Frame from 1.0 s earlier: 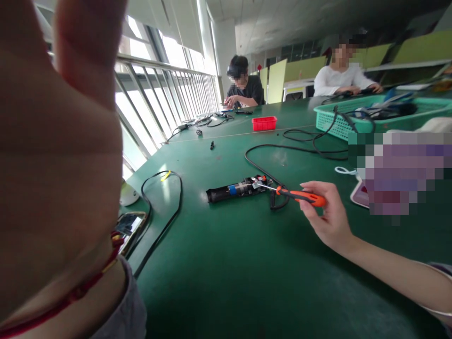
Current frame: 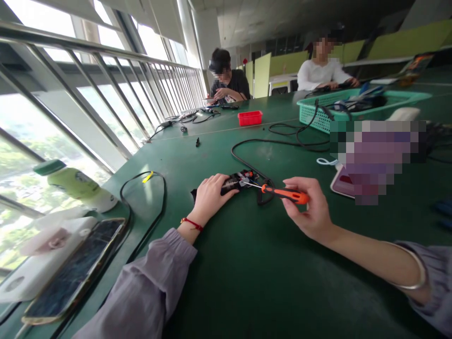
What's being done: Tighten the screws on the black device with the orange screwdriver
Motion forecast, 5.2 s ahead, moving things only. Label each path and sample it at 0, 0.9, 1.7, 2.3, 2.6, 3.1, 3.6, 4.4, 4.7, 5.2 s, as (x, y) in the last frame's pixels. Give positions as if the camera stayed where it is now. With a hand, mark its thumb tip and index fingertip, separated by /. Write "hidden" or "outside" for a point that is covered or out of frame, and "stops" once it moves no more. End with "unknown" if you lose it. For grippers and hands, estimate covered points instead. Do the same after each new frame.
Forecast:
orange and black screwdriver: (278, 192) (277, 203) (277, 205) (278, 213) (285, 194) (284, 195) (284, 195) (285, 193) (287, 190) (288, 189)
right hand: (282, 200)/(284, 186) (279, 211)/(279, 195) (277, 212)/(277, 202) (280, 214)/(274, 214) (292, 196)/(284, 199) (290, 196)/(282, 200) (289, 196)/(285, 199) (292, 194)/(291, 184) (298, 194)/(295, 187) (301, 193)/(302, 183)

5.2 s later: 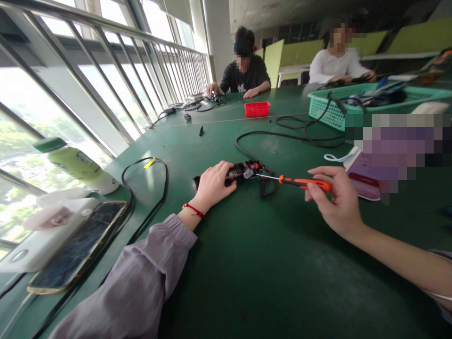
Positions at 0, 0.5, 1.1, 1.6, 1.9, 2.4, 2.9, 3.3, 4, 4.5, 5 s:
orange and black screwdriver: (294, 182) (293, 187) (293, 180) (292, 189) (291, 186) (292, 188) (293, 184) (294, 186) (292, 191) (294, 183) (293, 191)
right hand: (308, 186)/(309, 176) (305, 189)/(302, 184) (306, 190)/(312, 175) (302, 193)/(301, 184) (303, 194)/(303, 183) (302, 193)/(300, 185) (303, 193)/(306, 177) (305, 191)/(305, 179) (300, 195)/(298, 191) (303, 193)/(308, 178) (300, 194)/(297, 188)

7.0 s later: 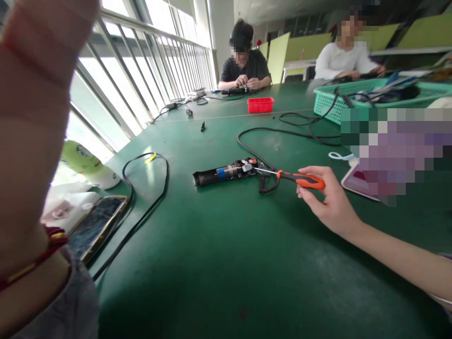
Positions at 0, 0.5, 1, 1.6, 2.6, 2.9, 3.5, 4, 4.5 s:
orange and black screwdriver: (291, 177) (291, 177) (290, 179) (292, 178) (295, 188) (294, 188) (279, 198) stops
black corded cylindrical device: (225, 173) (225, 173) (225, 173) (226, 173) (230, 176) (230, 176) (205, 174) (173, 167) (181, 165)
right hand: (301, 190)/(301, 175) (301, 189)/(301, 175) (299, 190)/(298, 181) (301, 189)/(305, 171) (302, 192)/(303, 182) (303, 192)/(303, 183) (286, 209)/(272, 200) stops

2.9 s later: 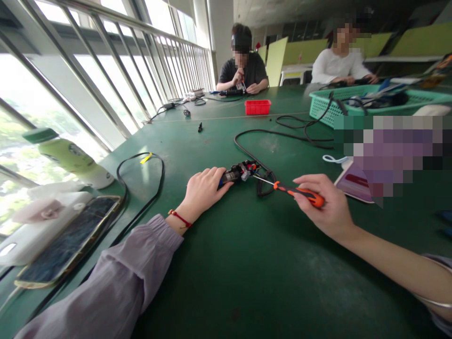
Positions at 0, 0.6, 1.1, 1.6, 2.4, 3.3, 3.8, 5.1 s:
orange and black screwdriver: (287, 190) (273, 200) (272, 201) (271, 202) (280, 207) (276, 205) (275, 206) (284, 187)
black corded cylindrical device: (225, 177) (200, 175) (168, 168) (176, 166) (230, 165) stops
left hand: (231, 183)/(224, 173) (206, 181)/(198, 172) (173, 173)/(164, 164) (179, 173)/(172, 164) (232, 172)/(231, 157) (192, 162)/(192, 161) (177, 179)/(184, 181) (227, 182)/(233, 181)
right hand: (296, 194)/(295, 185) (280, 211)/(266, 202) (278, 213)/(267, 205) (278, 214)/(266, 205) (287, 215)/(274, 211) (282, 216)/(270, 209) (281, 216)/(269, 209) (288, 193)/(279, 189)

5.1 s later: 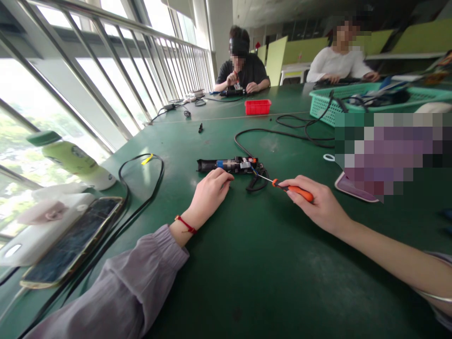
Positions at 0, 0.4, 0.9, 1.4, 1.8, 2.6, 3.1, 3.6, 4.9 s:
orange and black screwdriver: (285, 186) (278, 193) (278, 196) (278, 192) (277, 192) (282, 189) (287, 186) (286, 188) (282, 186)
left hand: (228, 182)/(233, 181) (232, 168)/(234, 167) (231, 173)/(235, 169) (230, 185)/(231, 185) (244, 171)/(244, 171) (245, 171)/(244, 171) (246, 172)/(246, 171) (244, 169)/(246, 169) (234, 175)/(229, 163)
right hand: (289, 193)/(280, 188) (284, 203)/(274, 196) (281, 210)/(272, 199) (286, 204)/(279, 195) (285, 204)/(278, 194) (289, 199)/(285, 190) (293, 197)/(291, 188) (293, 198)/(291, 189) (289, 200)/(283, 186)

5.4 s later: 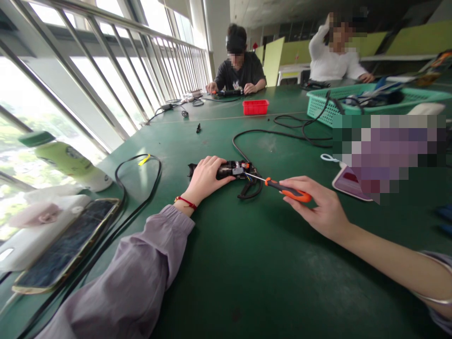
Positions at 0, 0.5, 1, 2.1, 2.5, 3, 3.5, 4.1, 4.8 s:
orange and black screwdriver: (279, 186) (279, 187) (283, 184) (283, 183) (283, 183) (282, 185) (282, 187) (287, 188) (291, 195)
black corded cylindrical device: (221, 169) (220, 172) (220, 175) (220, 175) (219, 175) (219, 175) (218, 177) stops
left hand: (235, 178)/(227, 165) (235, 180)/(225, 167) (235, 178)/(226, 167) (239, 178)/(229, 166) (239, 178)/(229, 166) (239, 178)/(229, 166) (239, 179)/(229, 166) (239, 183)/(229, 170) (241, 186)/(230, 174)
right hand: (286, 199)/(280, 187) (287, 200)/(280, 187) (299, 190)/(291, 176) (297, 191)/(295, 179) (296, 191)/(295, 179) (294, 193)/(291, 182) (292, 195)/(288, 187) (300, 190)/(296, 185) (305, 197)/(300, 178)

